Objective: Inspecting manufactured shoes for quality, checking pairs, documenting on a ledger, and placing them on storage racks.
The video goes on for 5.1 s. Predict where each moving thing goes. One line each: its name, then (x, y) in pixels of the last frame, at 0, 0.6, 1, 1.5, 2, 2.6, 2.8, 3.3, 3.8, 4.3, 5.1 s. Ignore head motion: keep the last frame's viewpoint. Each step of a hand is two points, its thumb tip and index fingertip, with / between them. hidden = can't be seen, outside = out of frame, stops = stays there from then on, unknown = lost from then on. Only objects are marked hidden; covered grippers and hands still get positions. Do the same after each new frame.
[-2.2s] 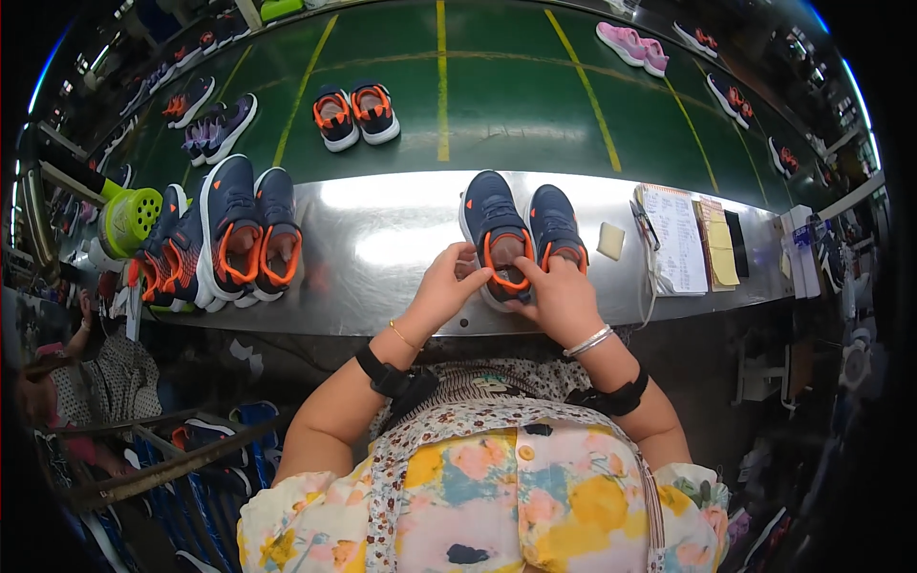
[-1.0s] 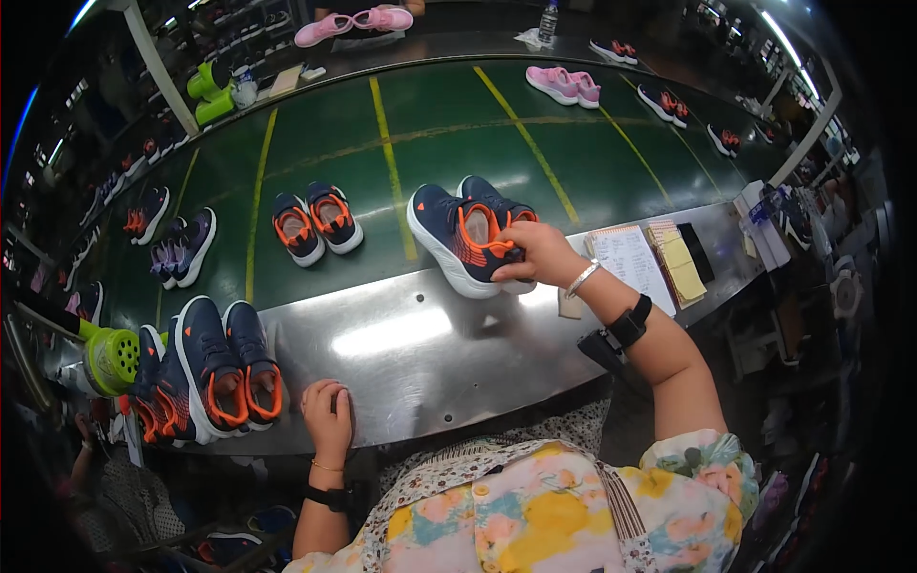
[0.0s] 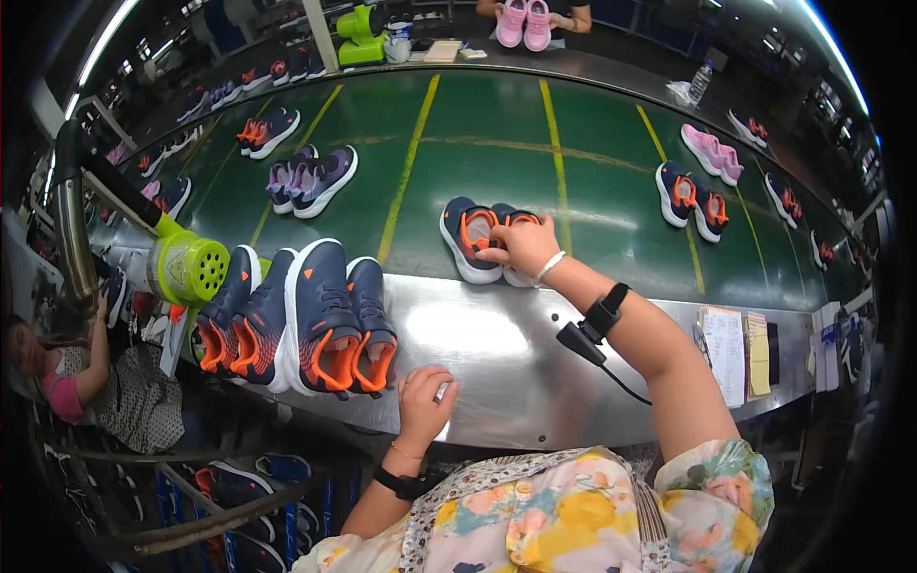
navy and orange sneaker, left foot: (470, 238) (546, 371) (541, 370) (557, 374) (550, 367) (564, 353) (562, 351) (563, 352) (562, 351) (563, 357) (551, 361)
navy and orange sneaker, right foot: (516, 232) (596, 368) (605, 371) (610, 371) (612, 368) (617, 354) (618, 355) (618, 354) (615, 352) (606, 359) (602, 362)
left hand: (456, 386)/(450, 383) (535, 382)/(521, 342) (514, 386)/(521, 366) (525, 392)/(543, 372) (518, 393)/(529, 362) (537, 400)/(527, 343) (532, 397)/(528, 344) (533, 398)/(526, 342) (533, 400)/(526, 342) (539, 385)/(521, 335) (525, 393)/(519, 340)
right hand: (483, 257)/(497, 244) (630, 386)/(640, 361) (619, 389)/(612, 369) (623, 393)/(610, 370) (624, 394)/(618, 368) (613, 403)/(633, 362) (610, 406)/(636, 364) (608, 407)/(633, 365) (605, 405)/(630, 363) (612, 392)/(625, 355) (594, 405)/(611, 374)

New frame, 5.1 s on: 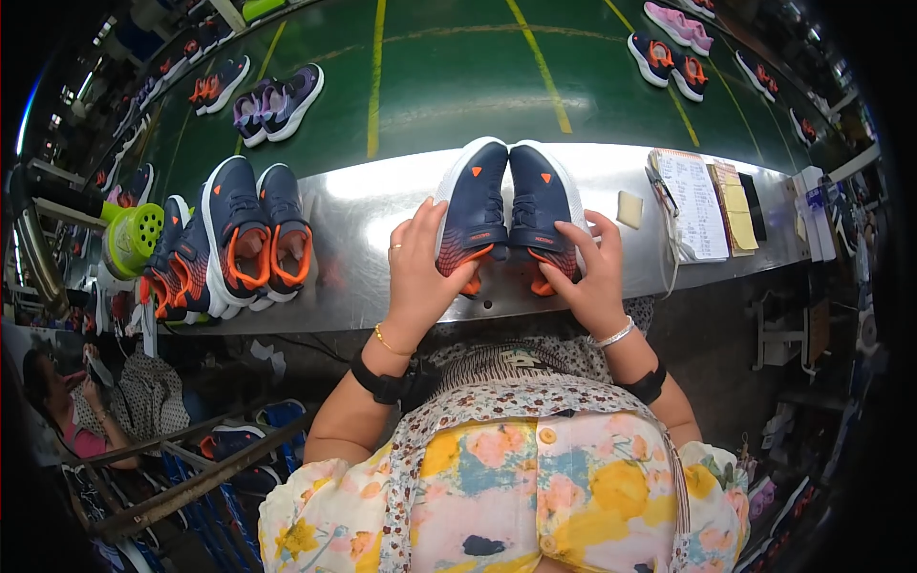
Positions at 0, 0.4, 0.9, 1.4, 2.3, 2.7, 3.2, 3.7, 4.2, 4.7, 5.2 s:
navy and orange sneaker, left foot: (471, 212) (472, 228) (464, 214) (486, 194) (496, 190) (497, 191) (489, 212) (592, 138) (612, 116) (575, 98) (640, 63)
navy and orange sneaker, right foot: (545, 212) (549, 231) (556, 219) (550, 201) (563, 199) (567, 199) (541, 202) (543, 193) (553, 173) (611, 95) (672, 75)
left hand: (465, 262)/(440, 201) (435, 212)/(439, 203) (434, 200)/(452, 196) (459, 190)/(488, 184) (460, 190)/(494, 183) (457, 189)/(487, 180) (468, 240)/(466, 207) (419, 245)/(421, 231) (400, 255)/(402, 244) (402, 258)/(403, 251) (411, 229)/(407, 214)
right hand: (551, 267)/(561, 227) (590, 221)/(578, 209) (589, 212)/(569, 199) (574, 200)/(545, 188) (577, 202)/(551, 193) (576, 202)/(551, 194) (565, 218)/(565, 201) (654, 210)/(603, 167) (670, 195)/(607, 153) (595, 153)/(597, 121) (623, 200)/(622, 168)

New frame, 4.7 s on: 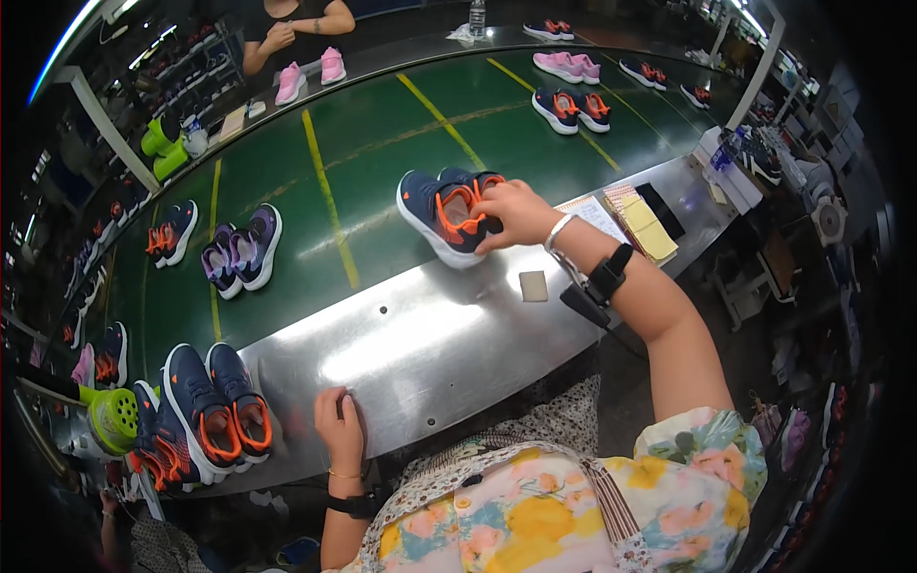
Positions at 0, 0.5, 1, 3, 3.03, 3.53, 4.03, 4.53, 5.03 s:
navy and orange sneaker, left foot: (440, 216) (490, 154) stops
navy and orange sneaker, right foot: (479, 191) (524, 150) stops
black and purple sneaker, left foot: (222, 259) (222, 259) (223, 256) (365, 365) (364, 364) (367, 362) (353, 354) stops
black and purple sneaker, right foot: (258, 246) (258, 246) (264, 242) (440, 330) (439, 330) (438, 332) (427, 324) stops
left hand: (345, 401)/(343, 395) (343, 375)/(336, 362) (270, 268)/(247, 248) (375, 386)/(381, 356) (376, 387)/(382, 356) (378, 385)/(386, 356) (383, 393)/(344, 341) (393, 391)/(342, 344) (384, 390)/(332, 348)
right hand: (482, 250)/(476, 218) (525, 280)/(516, 249) (507, 358)/(519, 339) (471, 336)/(450, 322) (470, 336)/(449, 323) (468, 332)/(441, 323) (467, 360)/(468, 298) (460, 368)/(463, 310) (468, 369)/(456, 325)

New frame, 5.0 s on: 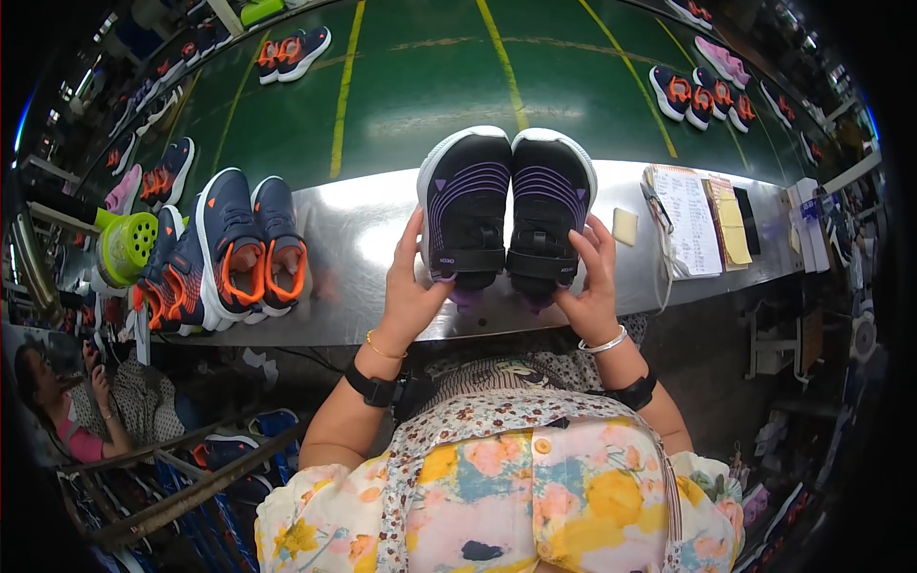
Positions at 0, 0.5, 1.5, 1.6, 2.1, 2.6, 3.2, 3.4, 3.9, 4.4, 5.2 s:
black and purple sneaker, left foot: (464, 212) (473, 232) (460, 213) (468, 213) (478, 211) (478, 226) (481, 219) (552, 167) (586, 145) (499, 166) (636, 78)
black and purple sneaker, right foot: (549, 213) (531, 229) (549, 217) (548, 215) (551, 216) (535, 217) (541, 203) (519, 219) (529, 197) (550, 148) (667, 88)
left hand: (456, 276)/(418, 211) (471, 275)/(452, 223) (433, 208)/(465, 197) (440, 207)/(473, 196) (445, 207)/(475, 194) (446, 245)/(450, 215) (444, 257)/(440, 230) (417, 264)/(415, 249) (411, 274)/(412, 262) (411, 280)/(412, 272) (406, 279)/(398, 262)
right hand: (552, 285)/(566, 232) (544, 272)/(550, 231) (571, 219)/(536, 210) (570, 217)/(536, 207) (574, 214)/(542, 203) (576, 227)/(571, 220) (509, 286)/(516, 252) (606, 233)/(571, 204) (647, 218)/(591, 179) (544, 217)/(547, 180) (580, 257)/(585, 235)

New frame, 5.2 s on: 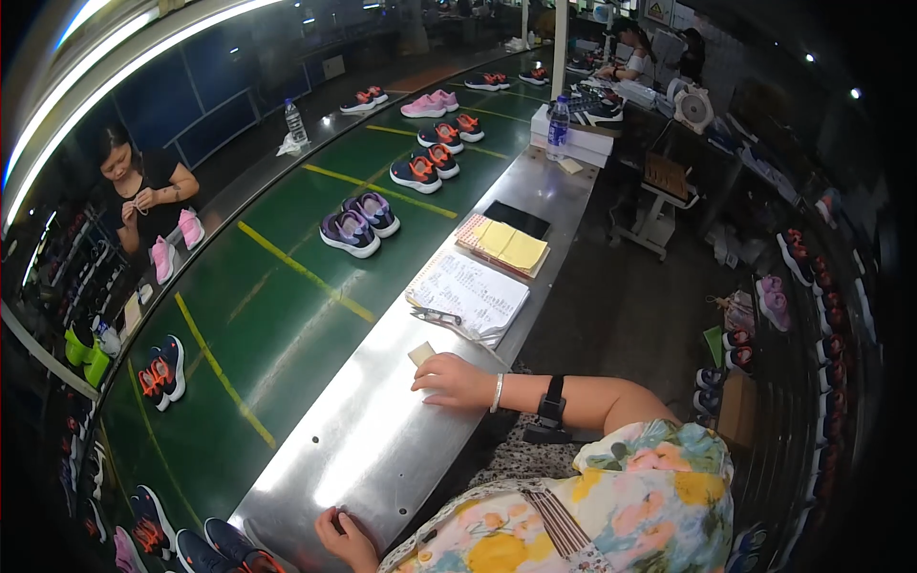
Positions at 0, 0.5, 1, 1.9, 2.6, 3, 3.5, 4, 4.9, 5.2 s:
navy and orange sneaker, left foot: (152, 378) (152, 378) (152, 378) (152, 378) (152, 378) (152, 378) (160, 375) (200, 410) (318, 497) (309, 502)
navy and orange sneaker, right foot: (169, 368) (169, 368) (169, 368) (169, 368) (169, 368) (169, 368) (183, 356) (221, 382) (353, 460) (352, 457)
left hand: (348, 519)/(333, 512) (341, 523)/(336, 518) (343, 520)/(337, 515) (348, 515)/(343, 511) (293, 470)/(282, 460) (212, 393)/(202, 384) (197, 380)/(179, 366) (230, 396)/(223, 398) (344, 508)/(317, 491) (328, 517)/(322, 497)
right hand: (425, 402)/(412, 388) (440, 408)/(438, 392) (428, 383)/(429, 350) (441, 363)/(432, 346) (442, 366)/(431, 345) (445, 377)/(434, 354) (453, 393)/(444, 369) (437, 397)/(430, 374) (388, 454)/(379, 424) (392, 444)/(375, 431)

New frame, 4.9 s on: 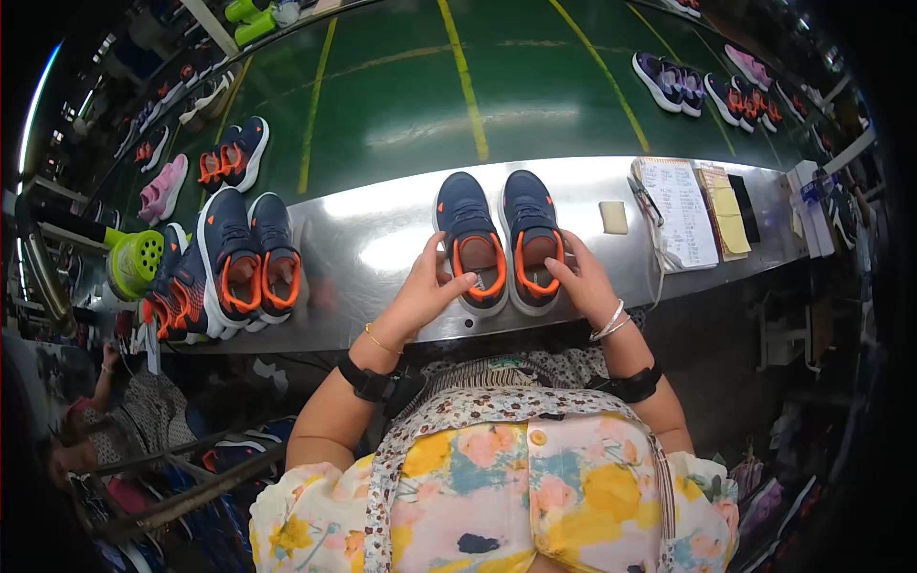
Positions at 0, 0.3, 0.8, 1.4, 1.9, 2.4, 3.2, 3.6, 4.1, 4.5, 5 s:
navy and orange sneaker, left foot: (470, 241) (461, 237) (457, 232) (460, 236) (456, 243) (451, 244) (444, 241) (445, 244) (443, 245) (438, 248) (429, 234)
small black thread snips: (646, 202) (646, 202) (646, 202) (627, 193) (638, 182) (567, 212) (452, 253) (492, 196) (643, 211) stops
left hand: (462, 272)/(446, 237) (438, 267)/(449, 245) (436, 270)/(453, 243) (453, 280)/(425, 231) (428, 262)/(430, 238) (432, 247)/(430, 238) (419, 235)/(424, 232) (381, 230)/(387, 231) (435, 282)/(419, 244) (446, 263)/(428, 221) (413, 269)/(429, 238)
right hand: (550, 263)/(560, 233) (568, 259)/(558, 235) (561, 256)/(545, 224) (618, 207)/(628, 193) (642, 198)/(646, 187) (568, 225)/(568, 206) (469, 260)/(464, 243) (517, 216)/(518, 198) (584, 231)/(590, 200) (573, 262)/(564, 237) (558, 262)/(546, 235)

